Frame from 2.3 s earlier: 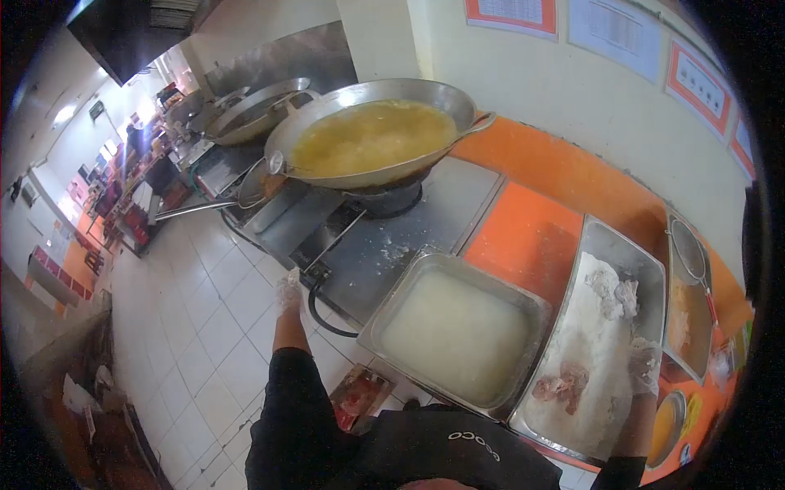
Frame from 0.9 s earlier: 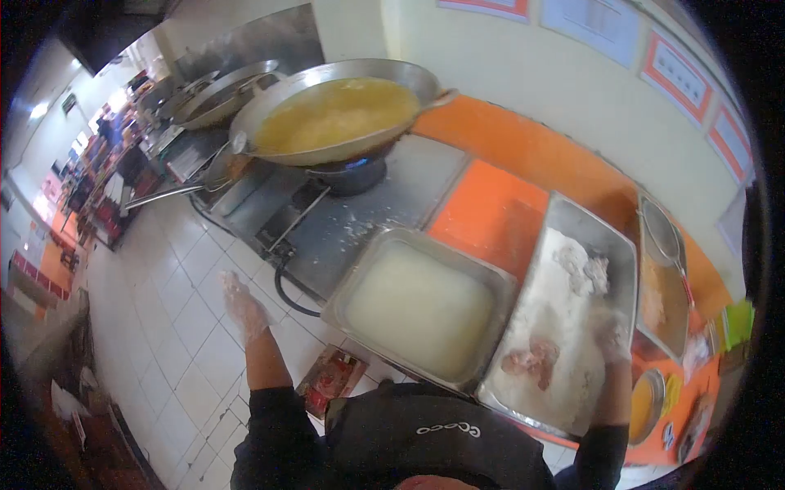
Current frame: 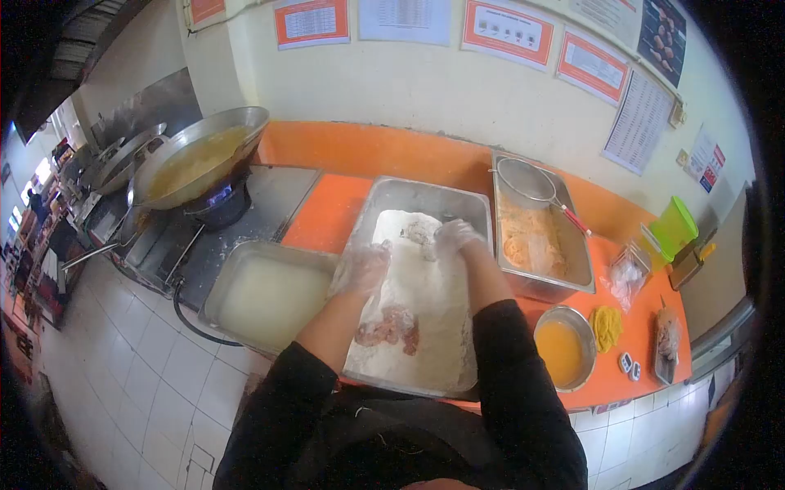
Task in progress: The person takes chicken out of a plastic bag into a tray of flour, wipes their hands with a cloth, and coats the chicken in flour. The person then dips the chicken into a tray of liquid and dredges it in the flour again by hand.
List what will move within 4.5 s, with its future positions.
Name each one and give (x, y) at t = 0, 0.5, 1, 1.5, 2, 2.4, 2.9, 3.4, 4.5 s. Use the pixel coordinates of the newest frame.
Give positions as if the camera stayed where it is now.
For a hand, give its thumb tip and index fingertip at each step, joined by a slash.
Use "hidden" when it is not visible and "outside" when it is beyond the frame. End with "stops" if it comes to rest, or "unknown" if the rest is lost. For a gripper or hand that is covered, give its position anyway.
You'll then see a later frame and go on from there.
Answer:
flour-coated chicken piece: (416, 232) (416, 232) (413, 223) (428, 231) (405, 228) (301, 252) (271, 284) (249, 308) (389, 343)
flour-coated chicken piece: (429, 252) (431, 244) (442, 281) (441, 279) (447, 274) (344, 237) (302, 263) (269, 285) (417, 338)
left hand: (384, 253)/(378, 253) (379, 266)/(375, 267) (404, 219)/(404, 216) (431, 233)/(430, 232) (394, 216)/(395, 212) (294, 237)/(289, 237) (265, 320)/(264, 320) (254, 306)/(247, 305) (400, 288)/(394, 279)
right hand: (444, 241)/(450, 237) (427, 249)/(429, 246) (435, 278)/(437, 277) (428, 274)/(433, 274) (441, 277)/(450, 272) (346, 227)/(370, 231) (295, 306)/(298, 305) (261, 276)/(283, 274) (443, 277)/(449, 266)

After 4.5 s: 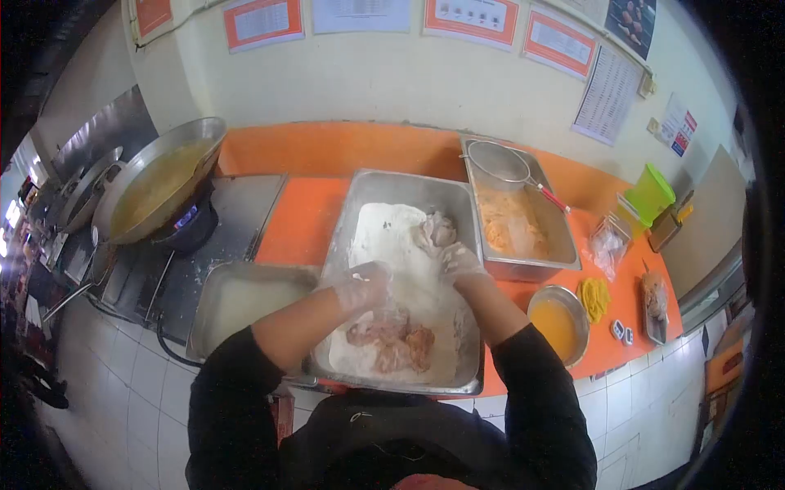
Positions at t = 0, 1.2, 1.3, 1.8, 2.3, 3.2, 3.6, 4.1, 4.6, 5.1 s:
flour-coated chicken piece: (429, 233) (353, 236) (308, 257) (232, 337) (226, 334) (211, 328) (287, 284) hidden hidden hidden
flour-coated chicken piece: (443, 232) (434, 240) (435, 243) (415, 233) (268, 303) (250, 305) (332, 286) hidden hidden hidden
left hand: (389, 295)/(381, 286) (331, 215)/(331, 217) (306, 245)/(305, 244) (223, 327)/(222, 324) (231, 322)/(232, 323) (218, 320)/(211, 323) (279, 292)/(279, 298) (414, 266)/(382, 242) (387, 257)/(365, 249) (359, 244)/(362, 250)
right hand: (430, 276)/(435, 263) (431, 231)/(430, 224) (431, 233)/(431, 225) (408, 219)/(416, 209) (267, 299)/(273, 291) (275, 309)/(269, 297) (354, 273)/(361, 266) (407, 301)/(409, 296) (409, 307)/(416, 300) (390, 274)/(397, 265)

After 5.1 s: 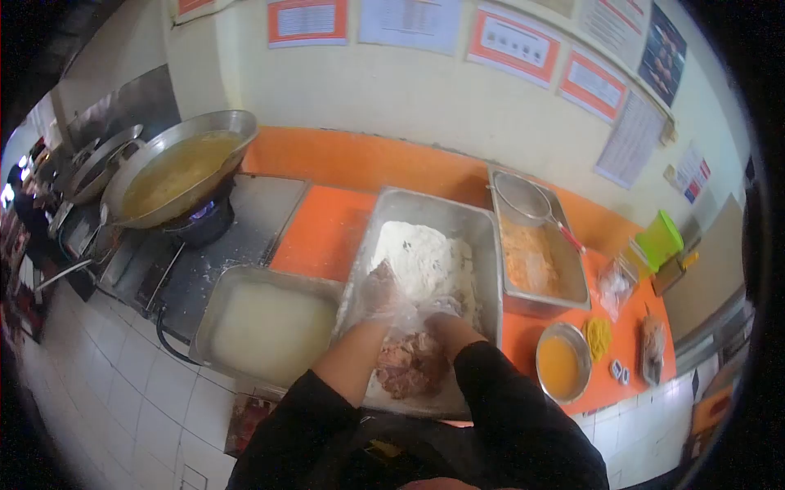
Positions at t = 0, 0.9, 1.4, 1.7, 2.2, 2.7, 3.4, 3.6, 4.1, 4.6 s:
left hand: (386, 265)/(386, 271) (372, 248)/(373, 258) (381, 263)/(376, 266) (410, 287)/(411, 260) (428, 302)/(433, 295) (429, 315)/(430, 312) (406, 300)/(389, 304) (416, 305)/(399, 312) (401, 268)/(400, 273) (406, 286)/(394, 277)
right hand: (414, 299)/(421, 291) (383, 283)/(379, 280) (402, 346)/(390, 338) (436, 310)/(428, 298) (428, 276)/(423, 269) (420, 287)/(430, 276) (442, 314)/(445, 310) (423, 338)/(425, 334) (411, 328)/(418, 315) (399, 328)/(406, 324)

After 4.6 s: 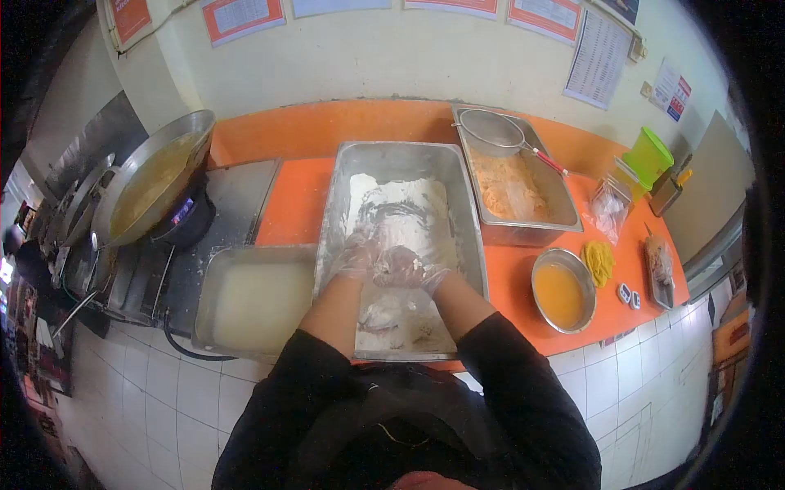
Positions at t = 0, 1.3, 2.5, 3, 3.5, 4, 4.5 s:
pile of raw chicken pieces: (391, 321) (396, 300) (389, 288) (383, 288) (388, 299) (395, 299) (389, 325)
left hand: (382, 234)/(370, 229) (393, 325)/(391, 316) (375, 316)/(365, 307) (375, 317)/(371, 307) (380, 307)/(372, 300) (357, 292)/(352, 285) (374, 305)/(373, 309)
right hand: (377, 275)/(384, 270) (402, 312)/(401, 312) (398, 278)/(396, 266) (394, 299)/(390, 283) (399, 296)/(399, 292) (389, 260)/(385, 260) (386, 317)/(376, 312)

